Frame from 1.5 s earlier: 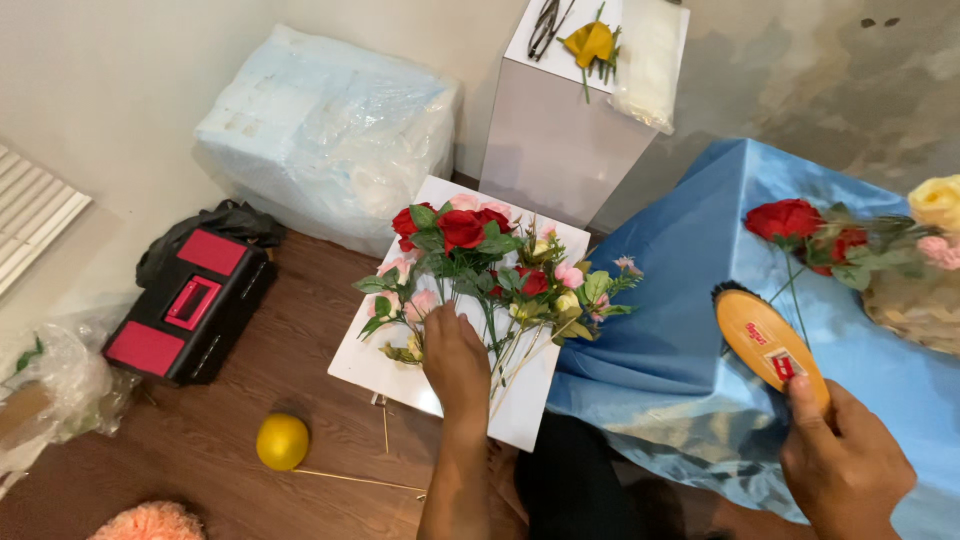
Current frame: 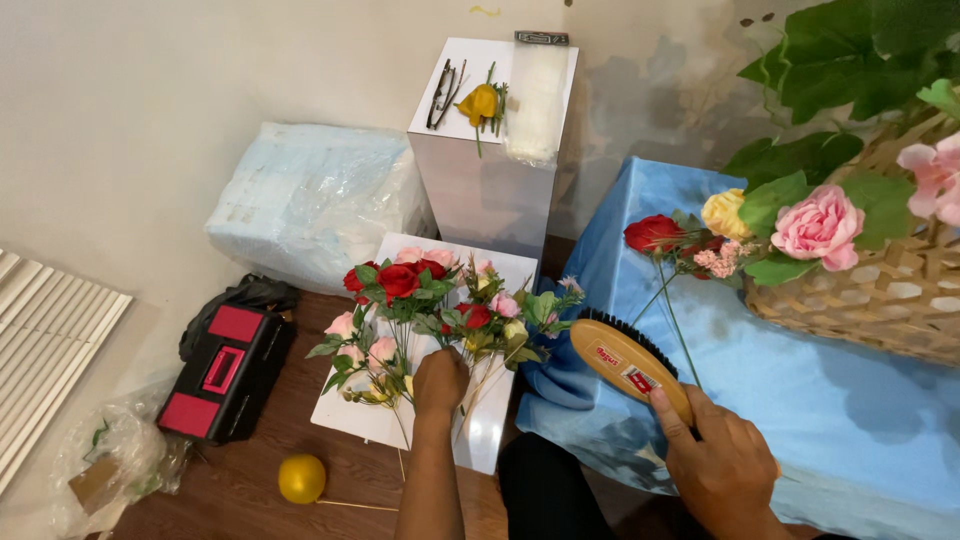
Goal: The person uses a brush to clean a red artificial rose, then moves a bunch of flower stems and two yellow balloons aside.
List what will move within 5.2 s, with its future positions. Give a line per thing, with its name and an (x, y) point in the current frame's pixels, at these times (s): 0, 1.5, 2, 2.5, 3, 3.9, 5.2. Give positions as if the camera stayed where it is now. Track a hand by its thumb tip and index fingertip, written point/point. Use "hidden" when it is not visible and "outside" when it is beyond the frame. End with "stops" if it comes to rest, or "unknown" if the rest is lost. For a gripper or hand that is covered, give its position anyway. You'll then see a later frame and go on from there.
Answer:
wooden brush with black bristles: (622, 360) (929, 458) (952, 428) (948, 388) (947, 387) outside outside
red artificial rose with leaves: (399, 279) (833, 246) (911, 268) (847, 300) (793, 321) outside outside
small pale yellow flower stem: hidden (865, 438) outside outside outside stops
left hand: (453, 368)/(461, 373) (855, 394)/(852, 375) outside (935, 399)/(936, 410) (847, 406)/(867, 426) outside outside
right hand: (696, 411)/(655, 387) (918, 535)/outside (882, 497)/(901, 493) (887, 454)/(888, 441) (920, 457)/(901, 429) outside outside

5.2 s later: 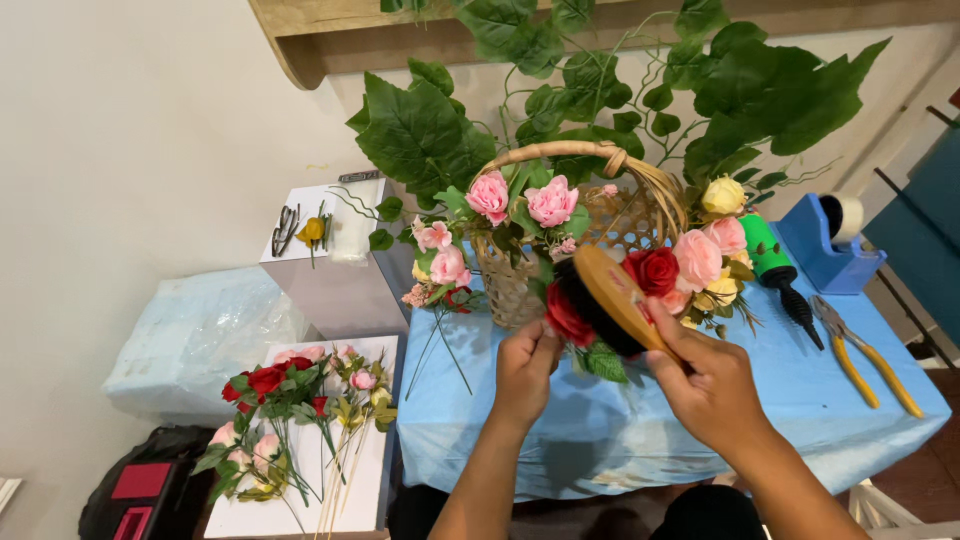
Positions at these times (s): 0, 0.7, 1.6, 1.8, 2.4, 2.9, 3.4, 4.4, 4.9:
wooden brush with black bristles: (606, 297) (589, 263) (594, 202) (571, 221) (577, 220) (575, 235) (647, 196) (647, 234) (627, 238)
red artificial rose with leaves: (567, 314) (566, 297) (554, 258) (550, 258) (547, 269) (539, 262) (562, 241) (585, 258) (573, 278)
left hand: (555, 327)/(551, 357) (552, 317)/(558, 330) (533, 290)/(544, 310) (522, 281)/(531, 308) (518, 293)/(524, 298) (522, 281)/(533, 291) (530, 275)/(543, 282) (564, 278)/(580, 289) (565, 292)/(563, 326)
right hand: (654, 355)/(652, 305) (639, 322)/(631, 278) (639, 264)/(634, 214) (630, 270)/(612, 226) (632, 280)/(617, 231) (637, 286)/(619, 240) (678, 274)/(688, 216) (693, 291)/(662, 302) (697, 306)/(698, 246)

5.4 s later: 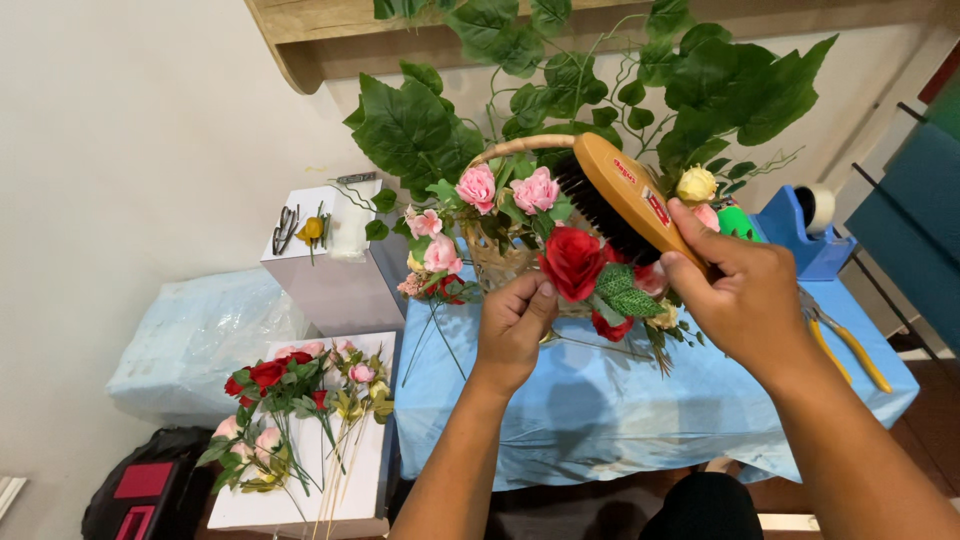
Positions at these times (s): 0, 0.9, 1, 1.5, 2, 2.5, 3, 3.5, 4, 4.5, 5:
wooden brush with black bristles: (619, 198) (601, 207) (614, 191) (585, 211) (598, 221) (622, 201) (609, 204) (583, 247) (603, 232) (608, 226) (606, 253)
red artificial rose with leaves: (573, 261) (567, 260) (565, 261) (555, 257) (538, 257) (532, 251) (548, 264) (542, 281) (550, 276) (561, 294) (550, 316)
left hand: (549, 283)/(545, 317) (550, 287)/(538, 325) (548, 287)/(544, 320) (544, 284)/(540, 318) (530, 284)/(537, 304) (523, 282)/(527, 269) (523, 294)/(528, 326) (525, 297)/(518, 342) (526, 302)/(512, 354) (531, 314)/(516, 358) (529, 346)/(548, 308)
right hand: (674, 259)/(675, 209) (659, 262)/(655, 213) (669, 253)/(671, 200) (636, 272)/(640, 218) (644, 269)/(631, 277) (676, 266)/(654, 221) (670, 271)/(669, 219) (642, 318)/(649, 262) (652, 300)/(660, 259) (663, 294)/(668, 249) (668, 326)/(679, 277)

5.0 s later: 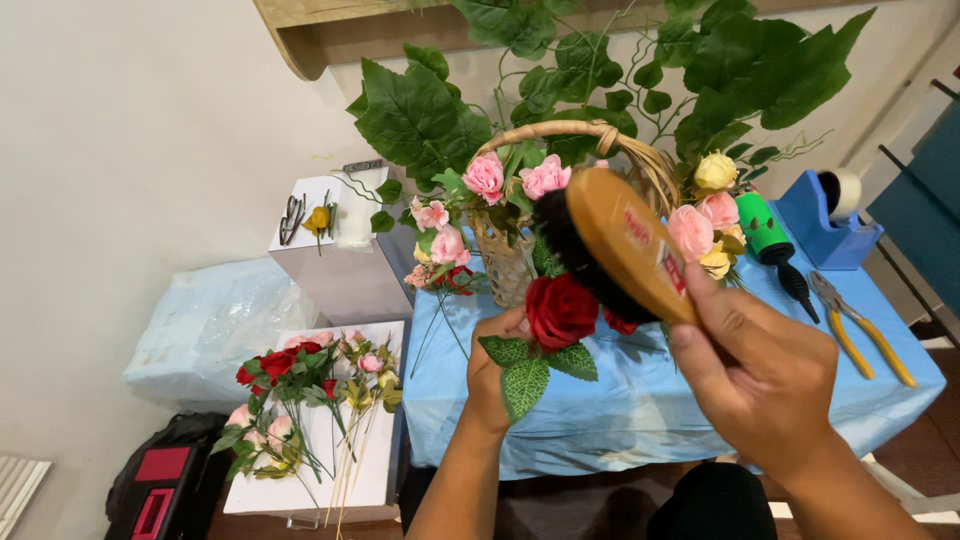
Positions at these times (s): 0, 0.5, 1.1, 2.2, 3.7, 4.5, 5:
wooden brush with black bristles: (618, 246) (583, 273) (607, 216) (609, 217) (603, 241) (591, 246) (583, 255)
red artificial rose with leaves: (559, 310) (540, 316) (550, 259) (555, 266) (548, 266) (554, 276) (555, 304)
left hand: (537, 342)/(557, 302) (525, 328)/(546, 313) (542, 291)/(553, 314) (542, 310)/(534, 349) (534, 303)/(555, 324) (541, 306)/(540, 345) (540, 310)/(538, 343)
right hand: (684, 323)/(697, 271) (644, 344)/(653, 294) (645, 280)/(646, 237) (657, 288)/(667, 243) (659, 318)/(659, 258) (647, 314)/(646, 257) (639, 325)/(640, 268)

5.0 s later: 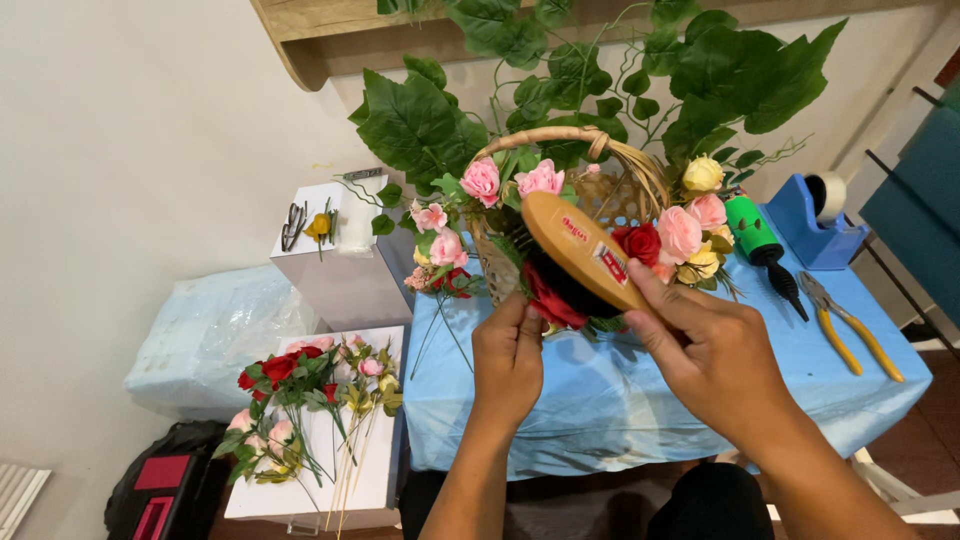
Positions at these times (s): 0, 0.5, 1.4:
wooden brush with black bristles: (576, 252) (572, 254) (563, 269)
red artificial rose with leaves: (550, 300) (549, 299) (533, 308)
left hand: (535, 306)/(535, 338) (535, 304)/(549, 328) (521, 326)/(536, 317)
right hand: (630, 319)/(630, 263) (628, 325)/(631, 270) (618, 322)/(599, 297)

